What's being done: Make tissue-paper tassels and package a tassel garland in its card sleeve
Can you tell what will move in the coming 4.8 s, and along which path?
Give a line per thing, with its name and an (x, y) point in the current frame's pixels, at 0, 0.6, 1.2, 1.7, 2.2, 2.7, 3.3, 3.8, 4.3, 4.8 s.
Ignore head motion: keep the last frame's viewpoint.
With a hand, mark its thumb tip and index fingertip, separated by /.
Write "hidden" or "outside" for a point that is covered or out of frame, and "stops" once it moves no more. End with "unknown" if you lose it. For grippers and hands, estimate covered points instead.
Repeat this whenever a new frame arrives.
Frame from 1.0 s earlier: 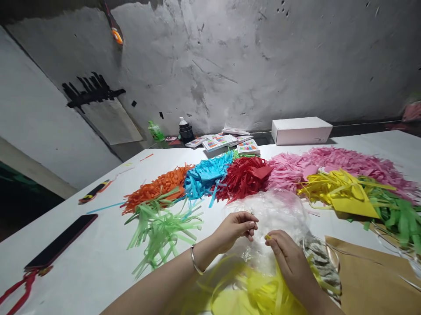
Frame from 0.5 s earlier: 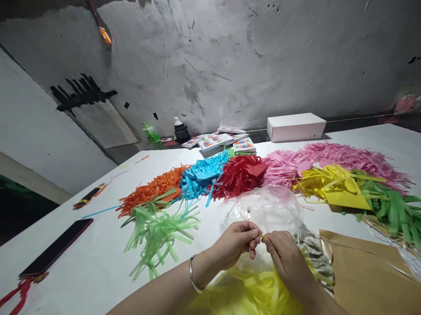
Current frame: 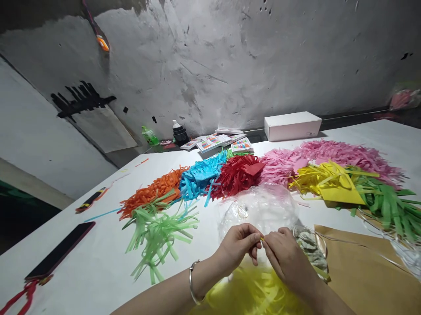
yellow tissue-paper tassel: (262, 280) (260, 280) (258, 282) (260, 284) (183, 208) (182, 222) stops
yellow fringed tissue sheet: (237, 301) (237, 301) (237, 301) (237, 301) (237, 301) outside outside (250, 297) (248, 297) (247, 302)
left hand: (264, 234)/(260, 241) (269, 242)/(260, 245) (266, 244)/(255, 247) (260, 240)/(251, 246) (139, 206)/(140, 212) outside outside (226, 293)/(227, 303) (223, 288)/(223, 298) outside
right hand: (265, 243)/(265, 255) (263, 245)/(262, 251) (263, 248)/(259, 254) (262, 249)/(265, 262) (257, 297)/(245, 291) outside outside (261, 293)/(262, 307) outside outside

